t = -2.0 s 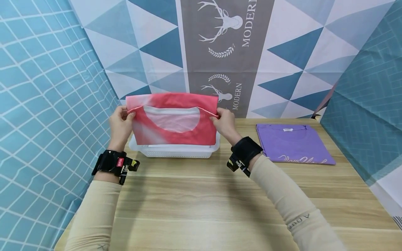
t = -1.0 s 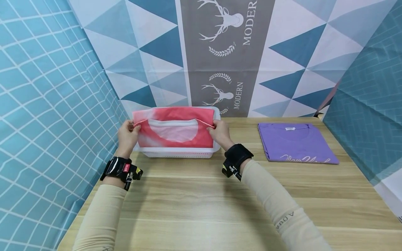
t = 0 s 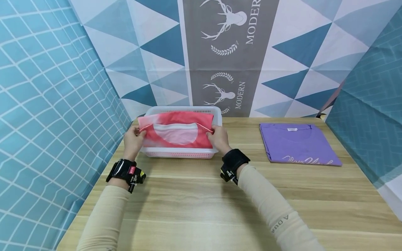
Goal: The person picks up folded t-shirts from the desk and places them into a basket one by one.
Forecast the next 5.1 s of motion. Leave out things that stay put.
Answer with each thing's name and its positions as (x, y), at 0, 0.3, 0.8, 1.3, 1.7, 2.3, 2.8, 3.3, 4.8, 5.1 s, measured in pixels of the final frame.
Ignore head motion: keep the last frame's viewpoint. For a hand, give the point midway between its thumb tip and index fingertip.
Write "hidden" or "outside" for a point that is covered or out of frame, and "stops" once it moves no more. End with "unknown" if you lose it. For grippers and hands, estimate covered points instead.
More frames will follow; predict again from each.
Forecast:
left hand: (138, 130) (143, 131) (145, 132) (146, 133) (146, 132) (162, 135) (198, 144) (239, 155) unknown
right hand: (204, 133) (204, 132) (204, 133) (203, 134) (203, 134) (214, 136) (233, 144) (262, 149) (331, 160) (329, 160)

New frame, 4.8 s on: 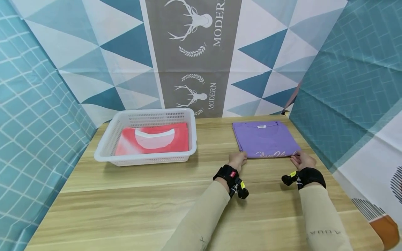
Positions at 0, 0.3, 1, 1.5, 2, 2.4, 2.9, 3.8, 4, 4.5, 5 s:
purple folded t-shirt: (266, 139) (266, 139) (264, 144) (261, 151) (259, 159) (259, 159) (256, 163) (247, 177) (248, 177) (247, 177) (238, 186)
right hand: (295, 152) (294, 153) (292, 159) (289, 168) (289, 176) (291, 172) (287, 179) (277, 184) unknown

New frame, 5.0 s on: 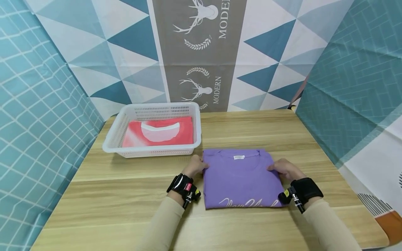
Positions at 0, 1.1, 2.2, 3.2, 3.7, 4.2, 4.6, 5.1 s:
purple folded t-shirt: (242, 178) (218, 193) (217, 192) (219, 186) (217, 183) (215, 177) (212, 172) (206, 165)
left hand: (201, 168) (179, 183) (180, 178) (178, 171) (176, 167) (171, 164) (166, 161) (160, 155)
right hand: (267, 171) (242, 181) (238, 173) (243, 168) (244, 165) (244, 163) (242, 159) (238, 153)

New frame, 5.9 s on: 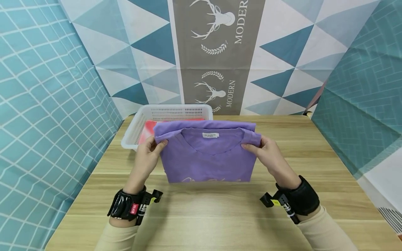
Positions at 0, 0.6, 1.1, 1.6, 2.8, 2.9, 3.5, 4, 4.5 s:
purple folded t-shirt: (208, 152) (190, 138) (180, 127) (169, 118) (166, 124) (167, 124) (169, 126) (171, 126) (173, 128)
left hand: (162, 140) (141, 124) (130, 112) (120, 100) (125, 113) (125, 114) (130, 119) (137, 124) (140, 133)
right hand: (241, 142) (223, 127) (212, 116) (200, 106) (193, 116) (193, 117) (193, 121) (192, 126) (190, 133)

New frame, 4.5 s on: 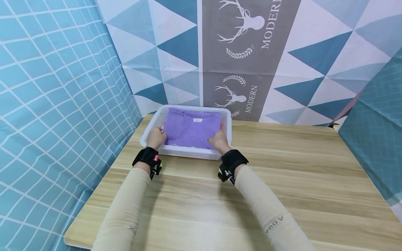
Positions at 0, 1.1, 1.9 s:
left hand: (158, 133) (152, 136) (162, 144)
right hand: (208, 137) (212, 138) (200, 149)

